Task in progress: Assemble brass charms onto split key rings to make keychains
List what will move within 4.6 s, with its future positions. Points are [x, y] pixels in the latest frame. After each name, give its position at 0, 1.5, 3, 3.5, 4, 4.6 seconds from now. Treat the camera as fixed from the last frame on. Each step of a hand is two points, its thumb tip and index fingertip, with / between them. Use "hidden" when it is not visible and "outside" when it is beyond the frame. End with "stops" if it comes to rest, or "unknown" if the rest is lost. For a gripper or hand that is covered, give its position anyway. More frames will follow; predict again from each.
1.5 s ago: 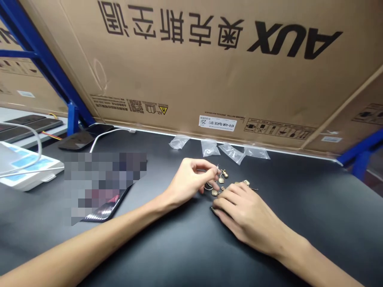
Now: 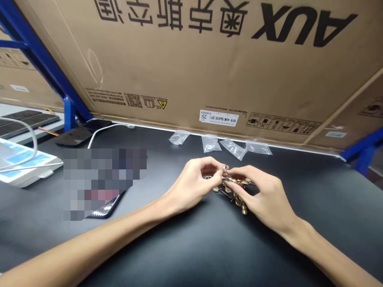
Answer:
silver split key ring with charms: [224, 175] [226, 183] [228, 179] [224, 176] [225, 172] [231, 188]
left hand: [227, 172]/[228, 175] [225, 182]/[226, 187] [225, 183]/[229, 185] [226, 176]/[229, 180] [225, 173]/[220, 177] [235, 183]/[231, 175]
right hand: [232, 184]/[229, 178] [238, 185]/[229, 184] [234, 182]/[231, 182] [237, 190]/[224, 188] [238, 182]/[235, 176] [240, 181]/[236, 179]

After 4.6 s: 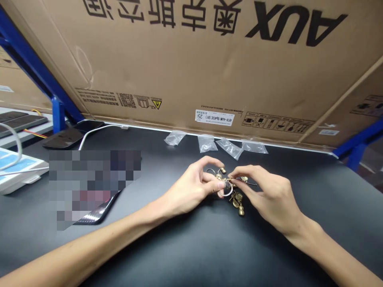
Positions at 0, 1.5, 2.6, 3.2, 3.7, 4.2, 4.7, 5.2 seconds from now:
silver split key ring with charms: [227, 188] [221, 181] [230, 184] [229, 183] [220, 176] stops
left hand: [231, 184]/[228, 176] [214, 178]/[212, 181] [227, 189]/[235, 192] [225, 189]/[232, 195] [217, 179]/[223, 180] [218, 181]/[223, 182] [218, 184]/[221, 186] [219, 182]/[219, 188]
right hand: [236, 181]/[232, 179] [230, 182]/[224, 184] [234, 180]/[226, 180] [233, 180]/[225, 181] [242, 182]/[236, 183] [242, 182]/[234, 184] [233, 184]/[234, 187] [236, 178]/[232, 181]

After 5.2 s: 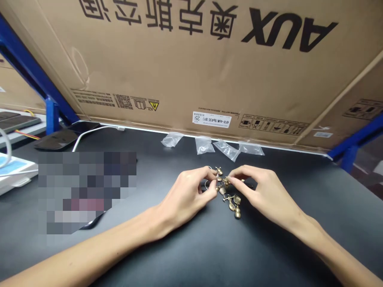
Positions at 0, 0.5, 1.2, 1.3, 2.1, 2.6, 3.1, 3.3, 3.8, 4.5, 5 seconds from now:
silver split key ring with charms: [217, 182] [220, 185] [213, 169] [213, 168] [222, 183] [219, 181] [215, 172] [215, 172] [220, 181] [223, 186] [223, 182]
left hand: [215, 185]/[215, 191] [216, 189]/[218, 193] [213, 170]/[215, 172] [214, 171]/[216, 173] [219, 189]/[222, 191] [218, 183]/[222, 186] [218, 173]/[218, 177] [217, 173]/[217, 178] [219, 185]/[218, 191] [217, 193]/[219, 197] [217, 187]/[218, 192]
right hand: [233, 181]/[228, 183] [230, 188]/[225, 188] [233, 182]/[230, 181] [231, 185]/[228, 185] [232, 184]/[228, 187] [232, 193]/[223, 193] [247, 181]/[243, 182] [247, 179]/[245, 184] [238, 177]/[237, 181] [235, 186]/[230, 187] [234, 183]/[231, 183]

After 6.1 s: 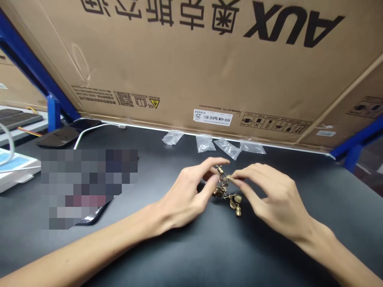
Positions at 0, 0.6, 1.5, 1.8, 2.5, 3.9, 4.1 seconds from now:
silver split key ring with charms: [222, 181] [221, 180] [217, 174] [218, 171] [221, 178] hidden hidden
left hand: [219, 178]/[229, 167] [216, 177]/[223, 173] [214, 168]/[217, 175] [217, 167]/[219, 169] [220, 171]/[220, 177] [199, 169]/[203, 176] [199, 170]/[202, 176]
right hand: [237, 182]/[234, 180] [238, 185]/[230, 184] [232, 189]/[224, 189] [235, 182]/[230, 177] [227, 194]/[220, 193] [234, 180]/[231, 183] [233, 181]/[231, 182]

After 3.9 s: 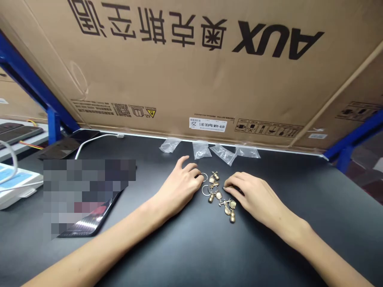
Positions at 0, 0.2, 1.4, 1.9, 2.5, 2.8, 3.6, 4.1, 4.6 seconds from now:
silver split key ring: [206, 191] [206, 191] [221, 192] [223, 194] [219, 192] [218, 197] [208, 177] [210, 180] [213, 185]
left hand: [196, 178]/[200, 184] [196, 179]/[199, 184] [220, 197]/[225, 204] [223, 198]/[229, 205] [214, 199]/[217, 204] [214, 200]/[219, 203] [210, 180]/[210, 184] [212, 184]/[211, 189] [212, 188]/[212, 193]
right hand: [229, 188]/[227, 190] [228, 189]/[226, 190] [229, 197]/[223, 194] [230, 195]/[225, 194] [229, 192]/[224, 192] [227, 199]/[220, 198] [235, 203]/[233, 204] [238, 199]/[236, 201] [236, 195]/[235, 200]

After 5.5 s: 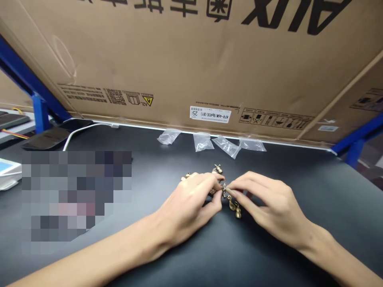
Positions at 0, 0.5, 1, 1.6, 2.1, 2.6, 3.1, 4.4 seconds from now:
silver split key ring: [223, 189] [221, 180] [220, 181] [226, 189] [225, 189] [223, 190] [220, 189] [245, 177]
brass gourd charm: [238, 212] [238, 212] [239, 212] [230, 192] [230, 192] [231, 198] [227, 198] [244, 182]
left hand: [217, 193]/[221, 195] [217, 187]/[218, 190] [216, 186]/[222, 191] [222, 194]/[231, 185] [223, 186]/[230, 187] [216, 184]/[218, 187] [214, 185]/[224, 181] [212, 184]/[215, 181]
right hand: [237, 193]/[230, 194] [243, 188]/[239, 189] [241, 201]/[241, 212] [241, 190]/[234, 189] [242, 192]/[234, 191] [242, 192]/[233, 192] [241, 194]/[231, 195] [246, 172]/[250, 184]

